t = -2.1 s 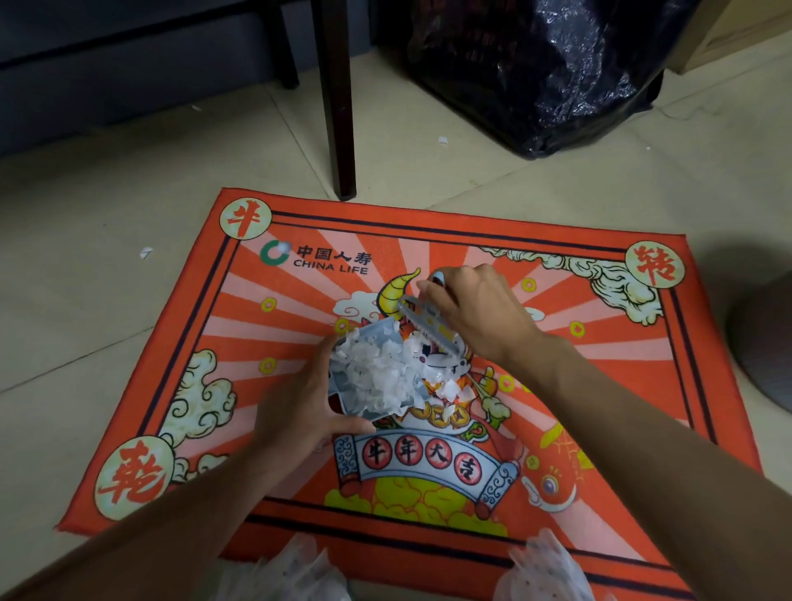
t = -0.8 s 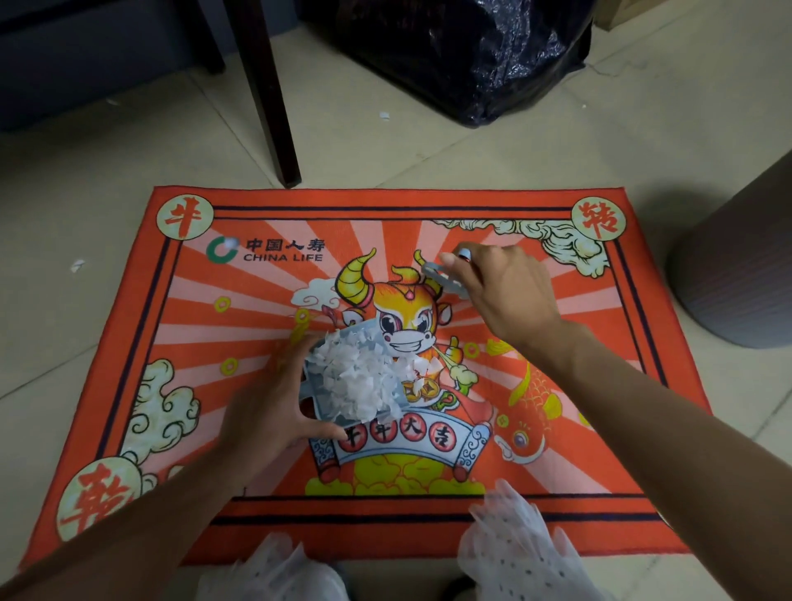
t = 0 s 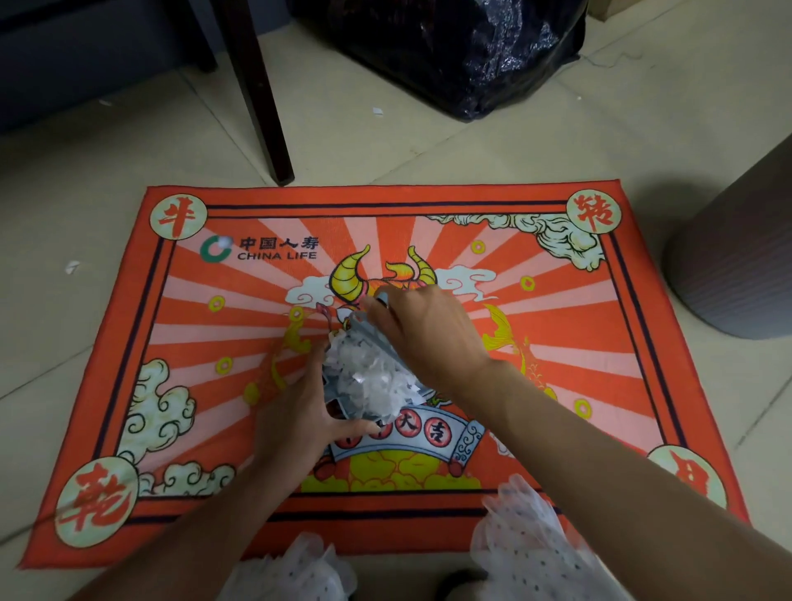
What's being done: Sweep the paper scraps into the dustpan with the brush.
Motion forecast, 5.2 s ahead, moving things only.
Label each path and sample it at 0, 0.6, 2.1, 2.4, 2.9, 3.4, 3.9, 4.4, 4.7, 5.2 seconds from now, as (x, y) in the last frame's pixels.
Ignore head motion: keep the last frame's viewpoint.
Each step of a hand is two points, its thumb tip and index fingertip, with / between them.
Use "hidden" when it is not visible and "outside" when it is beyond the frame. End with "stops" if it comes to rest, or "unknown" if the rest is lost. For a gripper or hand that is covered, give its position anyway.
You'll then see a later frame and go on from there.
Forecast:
small light blue dustpan: (369, 373) (360, 363) (366, 376) (366, 377) (338, 382) (311, 425) (357, 436) (362, 436) (356, 431) (353, 421)
small blue hand brush: (377, 322) (430, 296) (420, 340) (398, 333) (436, 301) (451, 318) (422, 387) (396, 397) (425, 359) (449, 308)
pile of white paper scraps: (370, 374) (360, 365) (370, 380) (370, 377) (340, 384) (313, 428) (358, 437) (363, 437) (356, 434) (353, 422)
left hand: (384, 430)/(324, 334) (372, 422)/(321, 332) (376, 441)/(330, 341) (382, 437)/(326, 340) (347, 444)/(296, 344) (316, 500)/(271, 389) (367, 513)/(313, 397) (380, 506)/(314, 398) (373, 503)/(311, 401) (364, 492)/(307, 388)
right hand: (362, 296)/(395, 322) (422, 254)/(443, 281) (419, 289)/(426, 317) (399, 279)/(406, 310) (437, 246)/(450, 278) (448, 287)/(468, 311) (420, 339)/(429, 357) (398, 339)/(402, 366) (434, 290)/(437, 323) (450, 252)/(461, 282)

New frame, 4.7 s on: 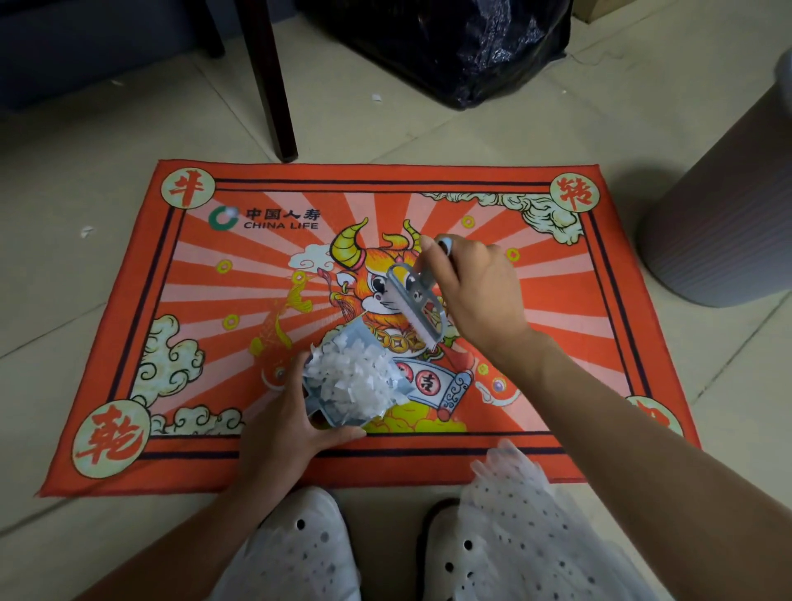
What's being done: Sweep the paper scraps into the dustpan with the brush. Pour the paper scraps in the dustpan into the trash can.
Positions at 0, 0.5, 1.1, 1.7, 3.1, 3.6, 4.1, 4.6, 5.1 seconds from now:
small light blue dustpan: (354, 374) (351, 365) (353, 362) (350, 361) (552, 155) outside outside outside outside
small blue hand brush: (417, 301) (440, 260) (389, 288) (375, 305) (643, 94) outside outside outside outside
pile of white paper scraps: (354, 377) (352, 367) (356, 364) (352, 366) (557, 152) outside outside outside outside
left hand: (369, 434)/(312, 349) (361, 423)/(309, 338) (375, 419)/(313, 340) (373, 410)/(316, 352) (576, 217)/(493, 110) outside outside outside outside
right hand: (426, 235)/(429, 271) (441, 206)/(450, 239) (388, 273)/(413, 296) (365, 294)/(385, 321) outside/(653, 55) outside outside outside outside

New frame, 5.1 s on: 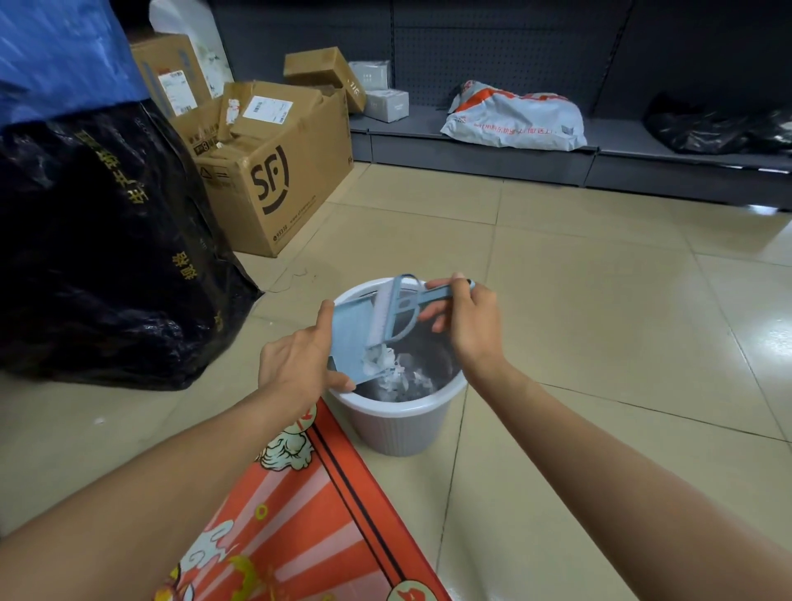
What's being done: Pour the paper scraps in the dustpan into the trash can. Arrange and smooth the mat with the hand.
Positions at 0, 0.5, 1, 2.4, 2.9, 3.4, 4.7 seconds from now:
small light blue dustpan: (358, 336) (364, 342) (367, 354) (603, 556) (575, 600) outside outside
small blue hand brush: (401, 309) (418, 334) (397, 351) (583, 600) outside outside outside
left hand: (353, 379)/(325, 300) (345, 371)/(337, 296) (351, 377)/(332, 315) (459, 484)/(431, 458) outside/(490, 575) outside (156, 571)/(163, 593)
right hand: (460, 276)/(428, 293) (442, 318)/(424, 319) (412, 323)/(397, 334) (500, 531)/(487, 524) outside outside (218, 559)/outside

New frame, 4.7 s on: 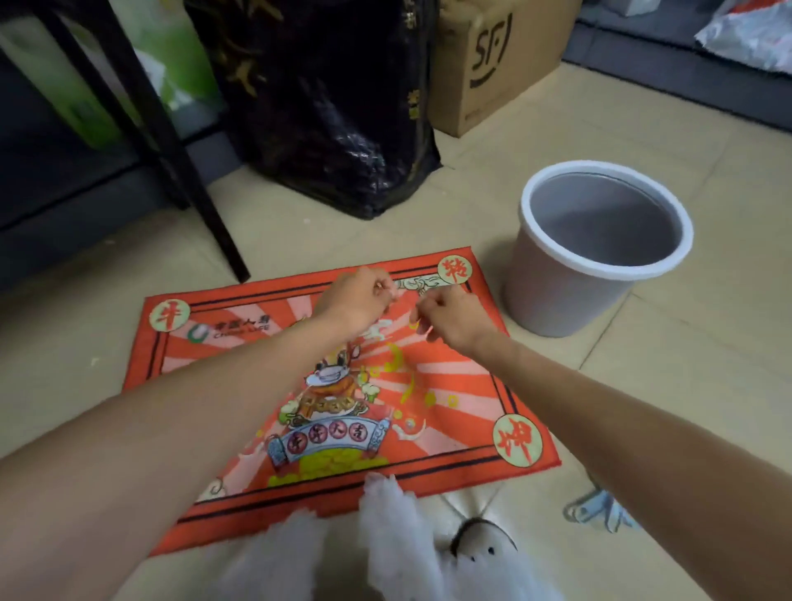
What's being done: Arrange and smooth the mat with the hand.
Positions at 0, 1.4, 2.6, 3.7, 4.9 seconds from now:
red mat with cartoon ox: (334, 384) (334, 384) (294, 400) (209, 449) (205, 487)
left hand: (387, 293)/(394, 305) (149, 371)/(150, 376) (62, 414)/(59, 397) outside outside
right hand: (428, 304)/(418, 326) (188, 353)/(189, 356) (128, 423)/(116, 380) (11, 553)/outside outside

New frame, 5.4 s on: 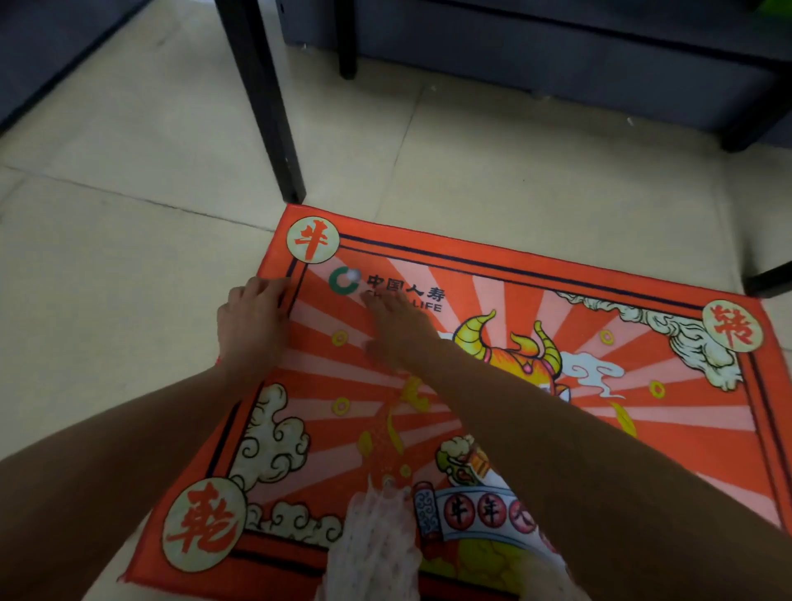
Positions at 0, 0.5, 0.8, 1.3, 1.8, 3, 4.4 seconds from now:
red mat with cartoon ox: (489, 421) (482, 429) (472, 427) (471, 425) (488, 406) stops
left hand: (277, 309)/(286, 279) (510, 343)/(514, 303) (592, 386)/(593, 332) (616, 394)/(601, 331) (578, 339)/(587, 333) (309, 239)/(303, 214) (311, 243)/(308, 217)
right hand: (365, 340)/(368, 286) (538, 313)/(558, 272) (635, 321)/(669, 292) (645, 328)/(683, 301) (607, 281)/(597, 285) (318, 240)/(315, 213) (318, 237)/(319, 206)

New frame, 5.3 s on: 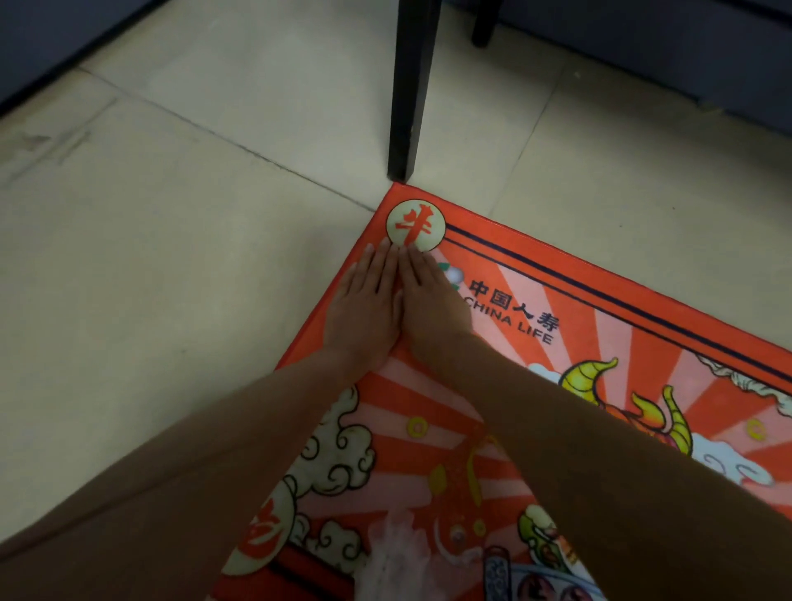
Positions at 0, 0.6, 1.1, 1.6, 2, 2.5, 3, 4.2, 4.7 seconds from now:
left hand: (399, 291)/(389, 249) (321, 423)/(313, 370) (299, 462)/(294, 404) (272, 498)/(266, 435) (272, 494)/(269, 432) (284, 478)/(284, 412) (439, 398)/(445, 354) outside outside
right hand: (404, 285)/(408, 238) (381, 298)/(392, 250) (329, 360)/(341, 298) (286, 407)/(309, 342) (277, 431)/(292, 358) (344, 407)/(303, 355) (469, 381)/(456, 335) outside outside

